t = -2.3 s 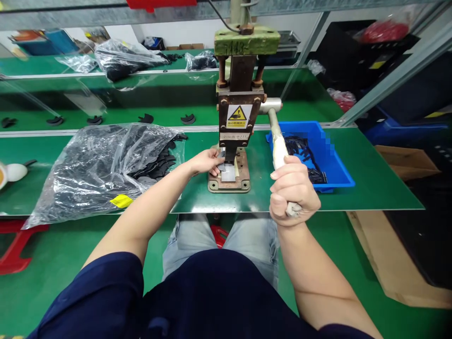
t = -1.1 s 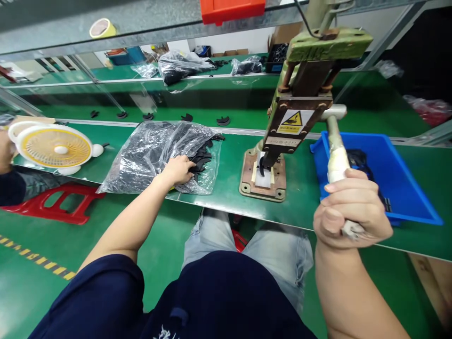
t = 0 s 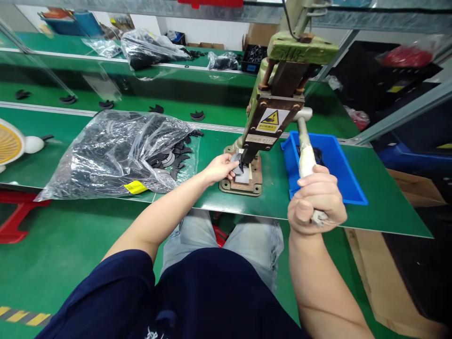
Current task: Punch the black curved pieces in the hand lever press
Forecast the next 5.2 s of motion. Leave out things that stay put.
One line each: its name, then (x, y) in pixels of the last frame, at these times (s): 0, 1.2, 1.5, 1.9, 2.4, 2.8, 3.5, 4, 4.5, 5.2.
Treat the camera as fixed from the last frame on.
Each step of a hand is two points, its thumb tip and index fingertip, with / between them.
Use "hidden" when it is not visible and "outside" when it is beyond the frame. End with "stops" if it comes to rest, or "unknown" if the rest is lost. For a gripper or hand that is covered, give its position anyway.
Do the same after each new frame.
tape-wrapped press lever: (307, 160) (307, 159) (316, 155) (426, 94) stops
black curved piece: (242, 165) (242, 165) (242, 165) (237, 166) (242, 197) (239, 196) (240, 196) (216, 152) (229, 117) (229, 117)
black curved piece: (236, 167) (234, 159) (234, 161) (225, 165) (223, 196) (225, 196) (238, 203) (215, 152) (229, 118) (229, 118)
left hand: (240, 161)/(233, 164) (241, 163)/(231, 165) (239, 162)/(232, 165) (235, 163)/(226, 168) (241, 191)/(230, 195) (240, 189)/(226, 193) (239, 190)/(231, 187) (216, 148)/(208, 154) (221, 131)/(219, 136) (201, 183)/(198, 182)
right hand: (298, 201)/(300, 205) (300, 202)/(302, 207) (329, 192)/(321, 193) (328, 153)/(372, 120) (234, 198)/(238, 192) (242, 197)/(240, 192) (242, 201)/(241, 197) (274, 190)/(276, 181) (275, 190)/(272, 184) (311, 169)/(316, 169)

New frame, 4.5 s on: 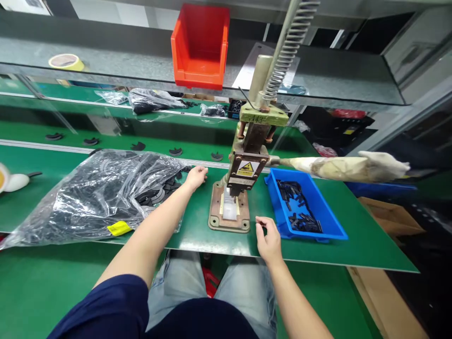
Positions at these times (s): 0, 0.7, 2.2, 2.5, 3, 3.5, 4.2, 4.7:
tape-wrapped press lever: (339, 168) (339, 168) (339, 168) (339, 168) (339, 168) (306, 185) (276, 201) (278, 201)
thin black strip: hidden (294, 208) (232, 240) (231, 242) (218, 212) (229, 201) stops
left hand: (209, 169)/(207, 173) (187, 220)/(184, 219) (228, 246)/(230, 233) (231, 245)/(230, 241) (220, 214)/(219, 208) (223, 201)/(226, 201) (204, 201)/(205, 197) (157, 200)/(155, 194)
right hand: (259, 226)/(257, 220) (290, 205)/(295, 204) (242, 244)/(244, 227) (238, 245)/(239, 229) (291, 208)/(296, 208) unknown

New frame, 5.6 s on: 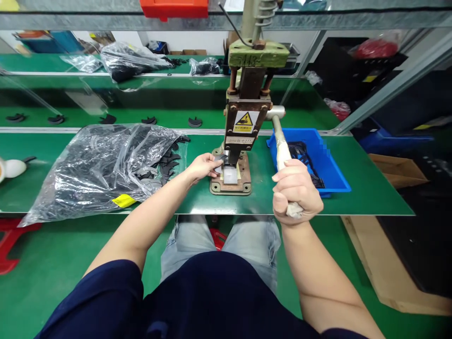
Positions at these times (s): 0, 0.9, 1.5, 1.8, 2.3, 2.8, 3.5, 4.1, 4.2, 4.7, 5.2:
tape-wrapped press lever: (283, 155) (281, 152) (282, 153) (282, 153) (283, 154) (282, 153) (281, 153) (293, 143) (321, 131) (362, 83) (362, 83)
thin black strip: (230, 167) hidden hidden hidden hidden hidden hidden hidden hidden (233, 181) (235, 187)
black curved piece: (218, 162) (225, 164) (229, 164) (229, 164) (229, 164) (229, 164) (229, 164) (229, 164) (229, 165) (226, 182) (225, 189)
black curved piece: hidden hidden (170, 163) (173, 166) (198, 166) (219, 164) (221, 165) (220, 165) (221, 165) (215, 181) (216, 187)
left hand: (226, 161)/(216, 163) (231, 164)/(228, 164) (172, 167)/(164, 164) (176, 172)/(169, 163) (201, 162)/(200, 163) (223, 162)/(219, 164) (229, 163)/(221, 162) (225, 162)/(218, 166) (224, 163)/(216, 166) (218, 180)/(208, 182) (224, 185)/(209, 187)
right hand: (274, 192)/(279, 200) (275, 191)/(280, 199) (274, 188)/(280, 198) (272, 188)/(279, 197) (274, 191)/(280, 199) (275, 191)/(280, 199) (275, 192)/(279, 198) (301, 171)/(305, 164) (320, 149)/(348, 115) (222, 186)/(226, 180) (225, 188)/(224, 186)

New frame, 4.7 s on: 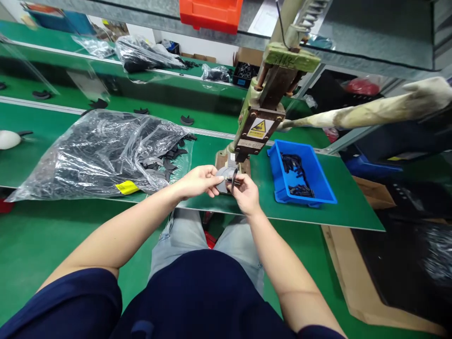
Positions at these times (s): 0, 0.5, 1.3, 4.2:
black curved piece: (234, 181) (233, 187) (231, 177) (204, 120)
black curved piece: (224, 179) (224, 184) (228, 181) (204, 120)
left hand: (229, 178)/(217, 179) (234, 183)/(218, 184) (229, 178)/(222, 182) (217, 161)/(212, 167)

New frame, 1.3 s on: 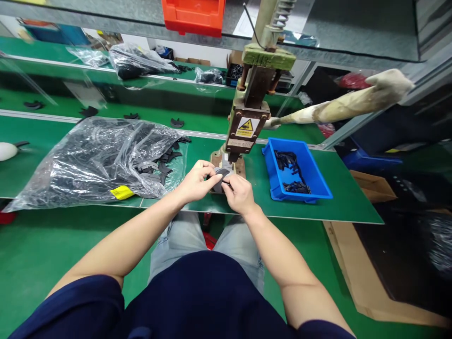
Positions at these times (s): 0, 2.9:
black curved piece: (222, 176) (195, 121)
black curved piece: (219, 180) (195, 121)
left hand: (221, 177)/(214, 182) (211, 161)/(207, 167)

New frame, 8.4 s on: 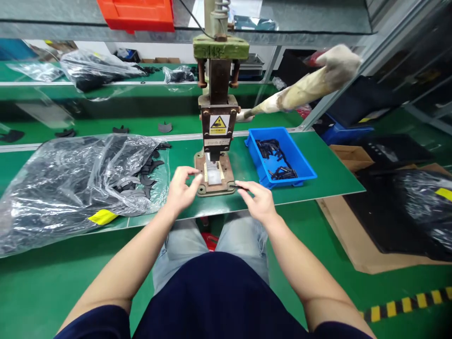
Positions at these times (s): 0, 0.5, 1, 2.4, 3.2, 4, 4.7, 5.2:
tape-wrapped press lever: (300, 91) (300, 91) (300, 91) (256, 150) stops
thin black strip: (237, 186) (218, 198) (219, 198) (210, 165) stops
black curved piece: hidden hidden hidden hidden (157, 164) (189, 160) (206, 164) (208, 168)
left hand: (199, 176)/(197, 172) (217, 204)/(218, 199) (220, 205)/(218, 199) (204, 169)/(208, 167) (157, 168)/(160, 164) (194, 162)/(192, 158) (214, 165)/(203, 165) (215, 167)/(209, 165)
right hand: (239, 191)/(235, 182) (225, 203)/(223, 187) (225, 202)/(217, 191) (244, 185)/(256, 190) stops

